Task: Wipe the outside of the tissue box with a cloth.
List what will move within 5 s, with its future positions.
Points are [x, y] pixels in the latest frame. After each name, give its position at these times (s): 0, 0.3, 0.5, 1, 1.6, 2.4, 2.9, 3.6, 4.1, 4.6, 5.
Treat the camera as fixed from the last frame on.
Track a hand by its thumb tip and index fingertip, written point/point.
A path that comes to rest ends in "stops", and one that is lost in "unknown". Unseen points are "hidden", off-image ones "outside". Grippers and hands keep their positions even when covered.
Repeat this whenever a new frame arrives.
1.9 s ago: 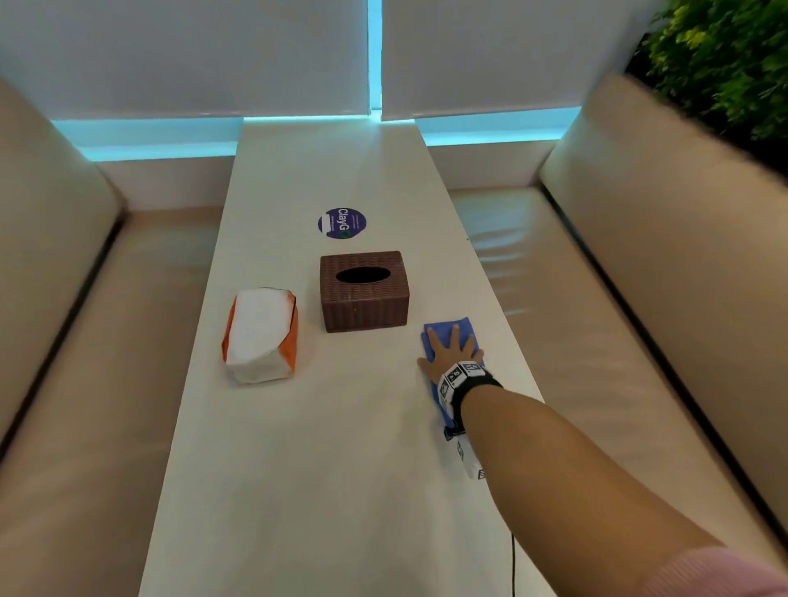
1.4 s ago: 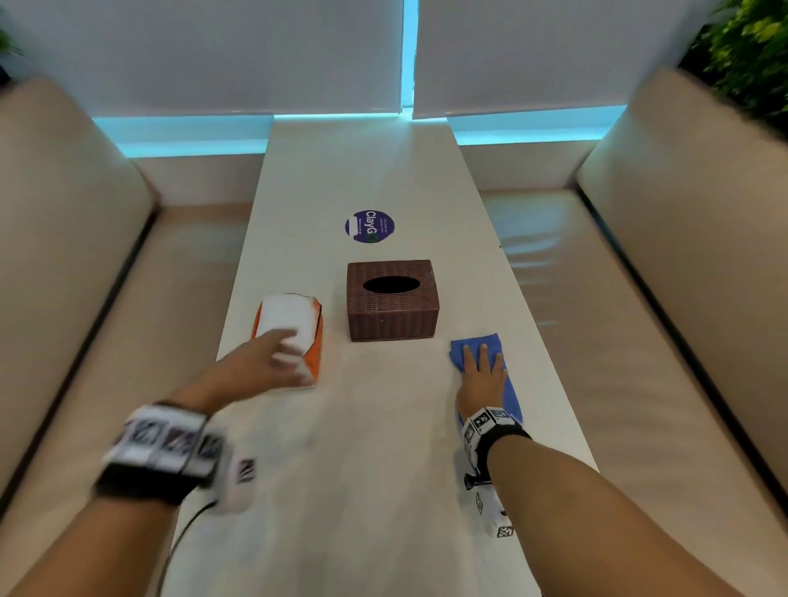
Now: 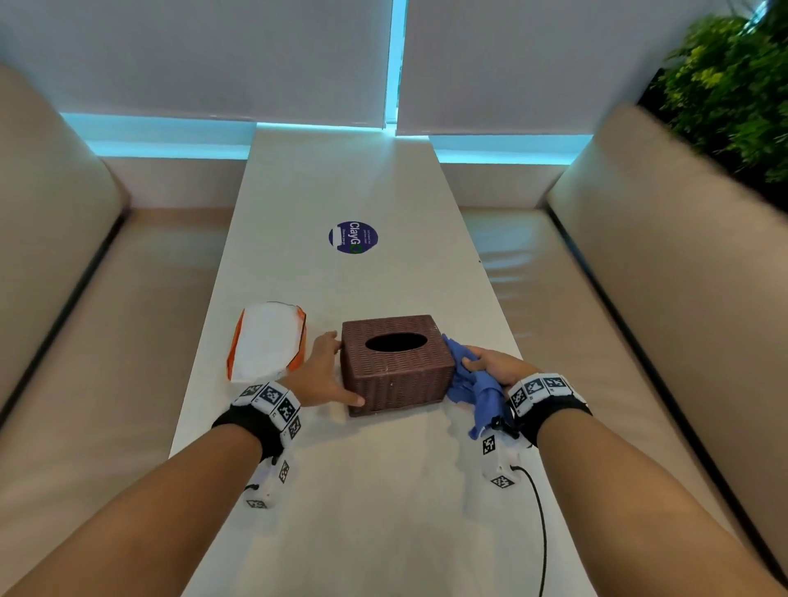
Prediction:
blue cloth: [475, 388] [476, 387] [465, 379] [399, 373] [404, 360] [420, 348] [417, 351] [420, 347] [414, 323] [386, 341] [389, 329]
brown woven tissue box: [395, 363] [394, 367] [390, 363] [370, 358] [377, 350] [388, 344] [383, 339] [382, 335] [374, 336] stops
left hand: [365, 401]/[342, 338] [373, 397]/[332, 335] [373, 387]/[359, 346] [374, 363]/[366, 331] [376, 343]/[362, 326] [384, 336]/[369, 334] [376, 333]/[368, 334] [376, 327]/[368, 332] [369, 329]/[362, 342] [368, 332]/[365, 350] [371, 327]/[366, 337]
right hand: [459, 361]/[443, 350] [457, 361]/[442, 350] [457, 334]/[445, 317] [371, 347]/[357, 313] [384, 322]/[369, 309] [449, 314]/[467, 314] [432, 317]/[448, 296] [426, 326]/[425, 295] [420, 298]/[432, 281] [395, 314]/[416, 294] [374, 331]/[370, 294]

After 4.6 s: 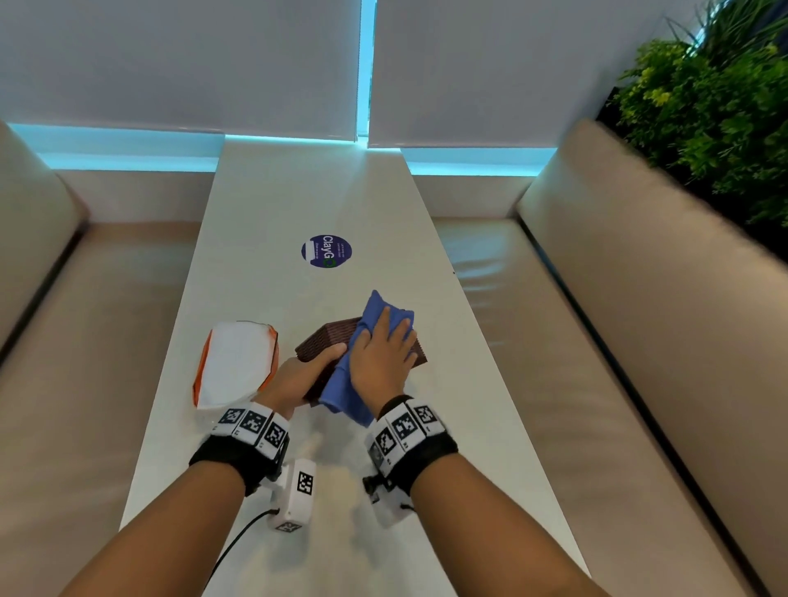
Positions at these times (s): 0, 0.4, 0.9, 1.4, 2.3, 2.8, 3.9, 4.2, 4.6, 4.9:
blue cloth: [361, 358] [363, 347] [392, 351] [445, 359] [388, 361] [380, 351] [377, 370] [357, 376] [395, 381] [393, 379]
brown woven tissue box: [348, 356] [348, 356] [346, 357] [365, 348] [367, 360] [372, 373] [359, 359] [395, 371] [364, 374] [367, 370]
dark brown tissue box base lid: hidden hidden [340, 390] [370, 381] hidden hidden hidden hidden [353, 405] [351, 401]
left hand: [342, 350]/[340, 369] [345, 345]/[340, 355] [320, 340]/[327, 354] [311, 336]/[342, 347] [364, 336]/[370, 349] [367, 347]/[356, 354] [339, 342]/[368, 352] [341, 367]/[364, 362] [349, 346]/[361, 366] [366, 343]/[372, 366]
right hand: [369, 331]/[390, 309] [348, 349]/[343, 311] [392, 311]/[391, 303] [426, 323]/[416, 331] [390, 321]/[393, 295] [368, 337]/[397, 306] [385, 322]/[397, 305] [358, 342]/[373, 312] [401, 353]/[407, 325] [394, 353]/[404, 327]

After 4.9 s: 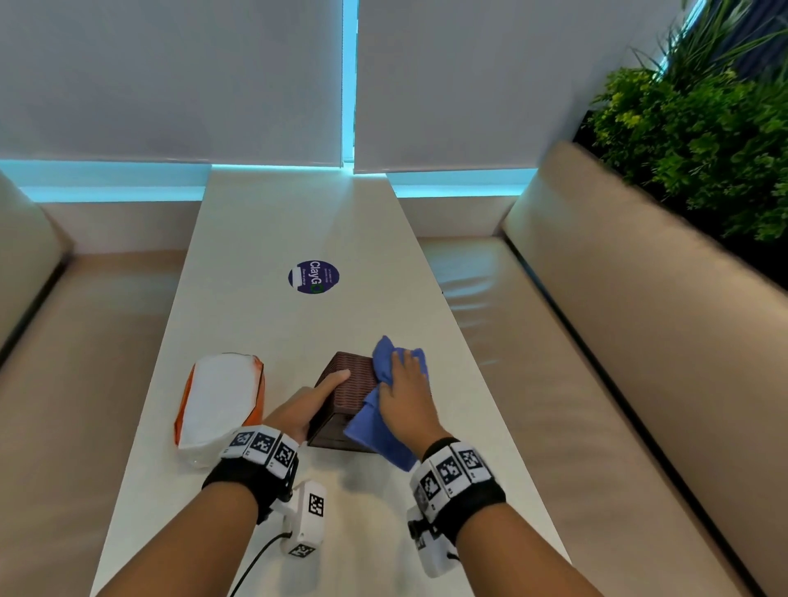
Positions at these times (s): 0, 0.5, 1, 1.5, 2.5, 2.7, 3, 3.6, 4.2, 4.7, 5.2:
blue cloth: [382, 409] [380, 404] [409, 411] [436, 380] [387, 363] [384, 357] [380, 360] [386, 358] [416, 354] [420, 363] [424, 371]
brown woven tissue box: [355, 400] [356, 404] [359, 404] [371, 363] [361, 365] [360, 364] [357, 365] [361, 362] [359, 342] [356, 355] [359, 373]
dark brown tissue box base lid: [339, 433] [342, 439] [354, 438] [368, 397] [358, 403] [357, 403] [352, 404] [357, 399] [359, 376] hidden hidden
left hand: [353, 373]/[360, 395] [344, 378]/[351, 399] [334, 379]/[350, 393] [324, 346]/[345, 348] [356, 344]/[339, 357] [353, 348]/[339, 363] [359, 340]/[350, 359] [356, 342]/[353, 359] [334, 327]/[322, 339] [336, 355]/[348, 344] [361, 395]/[313, 329]
right hand: [382, 382]/[392, 354] [385, 373]/[388, 349] [412, 376]/[410, 357] [432, 351]/[414, 355] [402, 332]/[396, 320] [392, 332]/[394, 310] [388, 338]/[388, 309] [390, 328]/[397, 304] [408, 322]/[405, 331] unknown

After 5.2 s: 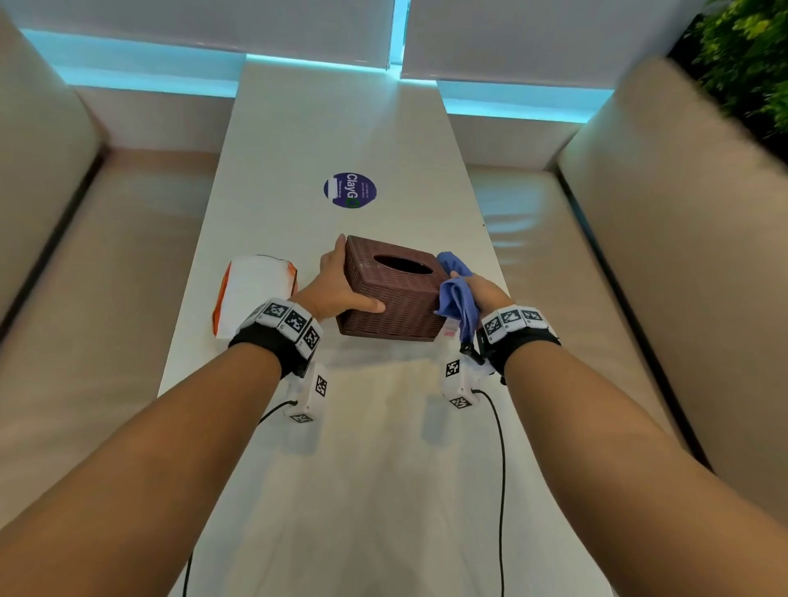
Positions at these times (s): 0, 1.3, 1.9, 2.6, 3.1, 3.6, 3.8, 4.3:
blue cloth: [458, 297] [406, 306] [425, 303] [397, 299] [385, 307] [390, 307] [420, 292] [406, 283]
brown woven tissue box: [393, 289] [387, 301] [384, 302] [386, 291] [393, 294] [390, 295] [381, 296] [379, 303]
left hand: [394, 309]/[349, 239] [377, 326]/[369, 253] [380, 335]/[376, 261] [385, 314]/[371, 241] [375, 320]/[352, 248] [374, 325]/[356, 252] [373, 329]/[364, 259] [374, 340]/[360, 273]
right hand: [444, 276]/[440, 275] [410, 308]/[383, 285] [411, 273]/[417, 242] [393, 278]/[385, 254] [385, 298]/[367, 283] [392, 297]/[372, 288] [414, 251]/[411, 233] [405, 267]/[408, 246]

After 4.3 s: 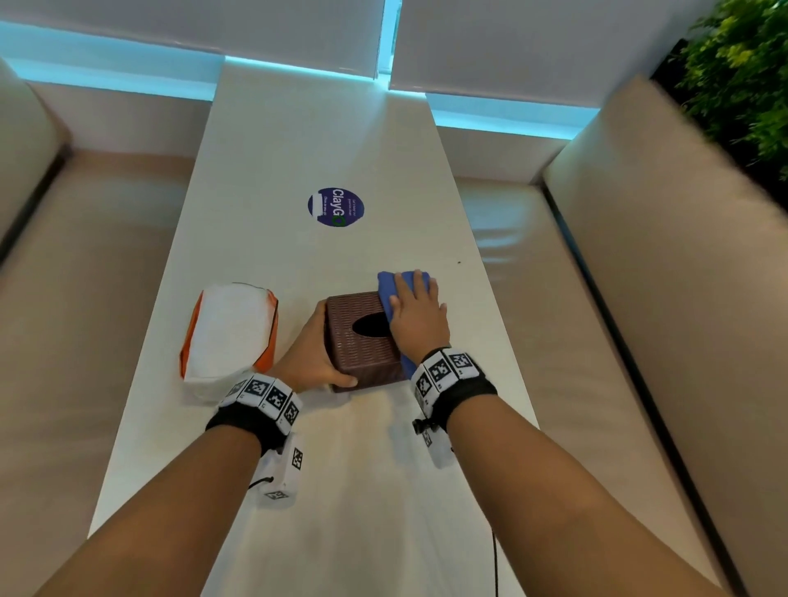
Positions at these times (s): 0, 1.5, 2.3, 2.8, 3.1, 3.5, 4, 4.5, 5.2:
blue cloth: [398, 314] [466, 339] [447, 340] [405, 337] [362, 335] [340, 332] [384, 328] [350, 330] [360, 328]
brown woven tissue box: [368, 338] [390, 340] [371, 328] [357, 330] [362, 327] [360, 329] [352, 327] [362, 327] [367, 327]
dark brown tissue box base lid: hidden [395, 354] [371, 317] [357, 319] [364, 319] [362, 321] [353, 318] [363, 319] [367, 319]
left hand: [363, 381]/[348, 305] [347, 422]/[374, 277] [350, 369]/[336, 282] [349, 371]/[323, 287] [347, 368]/[334, 291] [347, 364]/[337, 296] [340, 368]/[328, 290] stops
right hand: [396, 298]/[399, 274] [481, 321]/[479, 321] [439, 319]/[421, 286] [404, 328]/[404, 285] [337, 349]/[334, 310] [328, 310]/[315, 293] [397, 289]/[399, 264] [340, 305]/[332, 276] [352, 324]/[341, 294]

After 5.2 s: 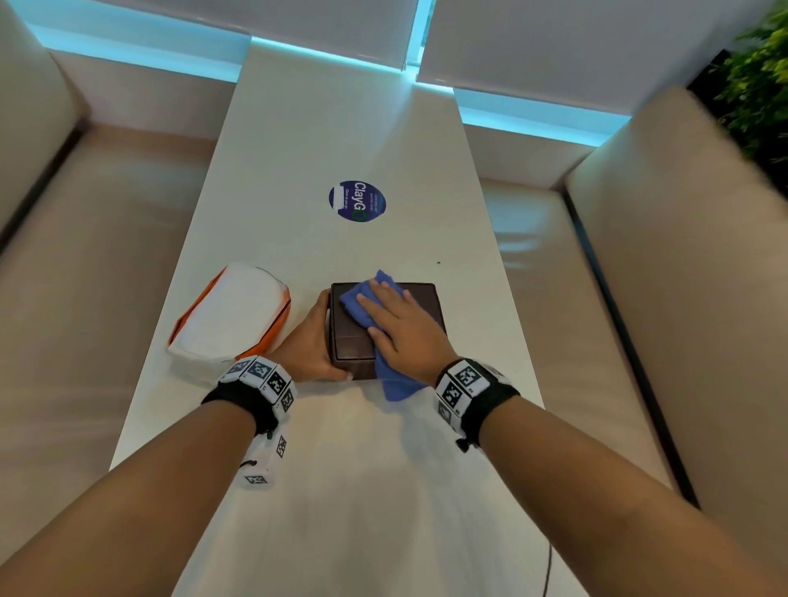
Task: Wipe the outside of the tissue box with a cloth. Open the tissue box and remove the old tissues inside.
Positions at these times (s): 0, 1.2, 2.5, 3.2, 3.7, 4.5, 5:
blue cloth: [383, 332] [463, 350] [467, 400] stops
brown woven tissue box: [387, 330] [384, 321] [374, 315] [373, 330] [374, 341] stops
dark brown tissue box base lid: [387, 321] [381, 308] [375, 299] [366, 282] [396, 307] [360, 392] [331, 461]
left hand: [362, 371]/[352, 289] [351, 366]/[338, 278] [350, 356]/[335, 266] [340, 354]/[328, 277] [324, 385]/[314, 334] unknown
right hand: [373, 326]/[362, 294] [442, 341]/[459, 305] [346, 353]/[329, 258] [331, 297]/[322, 220] [450, 321]/[456, 306] unknown

